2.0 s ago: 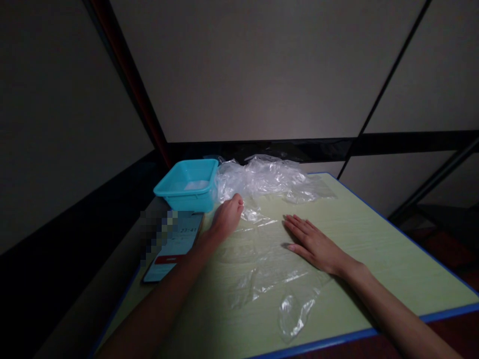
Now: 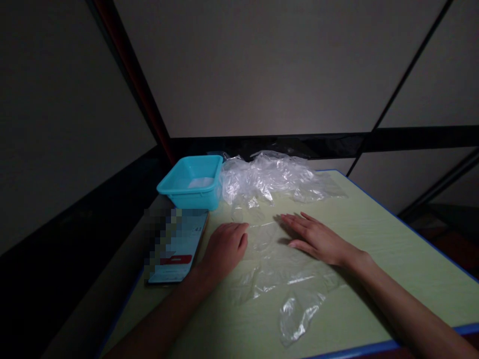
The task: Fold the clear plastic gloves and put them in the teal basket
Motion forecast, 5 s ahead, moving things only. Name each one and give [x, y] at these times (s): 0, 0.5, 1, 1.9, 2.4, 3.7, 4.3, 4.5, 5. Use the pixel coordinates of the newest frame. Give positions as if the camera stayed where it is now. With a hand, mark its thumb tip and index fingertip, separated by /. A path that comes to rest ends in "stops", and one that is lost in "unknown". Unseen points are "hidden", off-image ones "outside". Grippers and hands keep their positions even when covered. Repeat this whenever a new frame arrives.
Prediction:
clear plastic glove: [272, 261] [271, 255] [271, 254] [272, 253] [272, 253] [279, 261] [279, 246] [279, 245] [283, 245]
left hand: [243, 236]/[250, 232] [241, 232]/[246, 222] [254, 239]/[262, 237] outside/[283, 319] outside/[282, 327] [266, 268]/[273, 273] [259, 244]/[266, 241] [259, 244]/[266, 235] [275, 270]/[283, 273]
right hand: [288, 248]/[278, 219] [292, 244]/[282, 220] [294, 237]/[287, 219] [279, 337]/[264, 275] [317, 332]/[304, 271] [302, 289]/[293, 256] [323, 262]/[318, 236] [328, 256]/[326, 233] [340, 260]/[340, 235]

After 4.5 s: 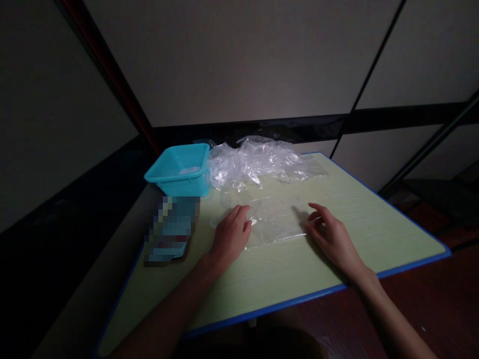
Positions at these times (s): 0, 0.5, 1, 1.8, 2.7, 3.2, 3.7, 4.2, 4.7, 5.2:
clear plastic glove: [266, 220] [269, 219] [270, 221] [265, 221] [268, 222] [266, 221] [272, 238] [263, 252] [260, 250] [260, 255]
left hand: [247, 222]/[254, 213] [261, 240]/[269, 242] [258, 234]/[262, 231] [263, 238]/[258, 220] [262, 239]/[259, 220] [254, 231]/[257, 214] [242, 245]/[249, 237] [229, 259]/[234, 244] [229, 257]/[231, 242] [231, 258]/[231, 236]
right hand: [308, 225]/[306, 206] [318, 227]/[318, 207] [314, 228]/[311, 212] [264, 277]/[266, 232] [310, 255]/[311, 221] [304, 244]/[298, 217] [307, 304]/[298, 256] [290, 252]/[279, 215] [300, 276]/[282, 250] [284, 234]/[271, 211]

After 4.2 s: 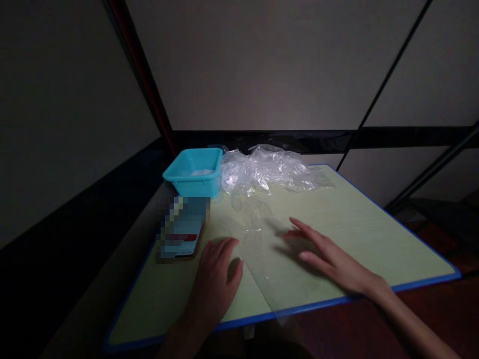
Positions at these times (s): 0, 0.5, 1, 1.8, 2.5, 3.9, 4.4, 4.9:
left hand: [238, 260]/[243, 246] [237, 258]/[240, 244] [239, 259]/[240, 238] [255, 239]/[255, 218] [244, 209]/[264, 213] [266, 213]/[281, 237] [239, 199]/[262, 215] [257, 214]/[274, 235]
right hand: [300, 256]/[290, 220] [308, 282]/[290, 255] [293, 239]/[281, 216] [297, 233]/[288, 218] [304, 221]/[291, 222] [286, 228]/[293, 246] [307, 287]/[291, 259] [308, 311]/[282, 289]

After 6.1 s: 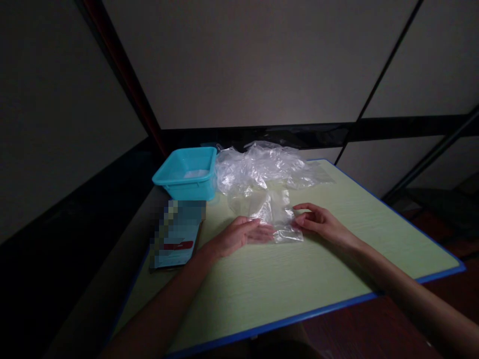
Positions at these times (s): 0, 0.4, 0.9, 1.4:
clear plastic glove: [272, 217] [273, 219] [270, 234] [271, 236]
right hand: [297, 220]/[293, 210] [295, 225]/[293, 216] [295, 235]/[292, 223] [299, 239]/[299, 218]

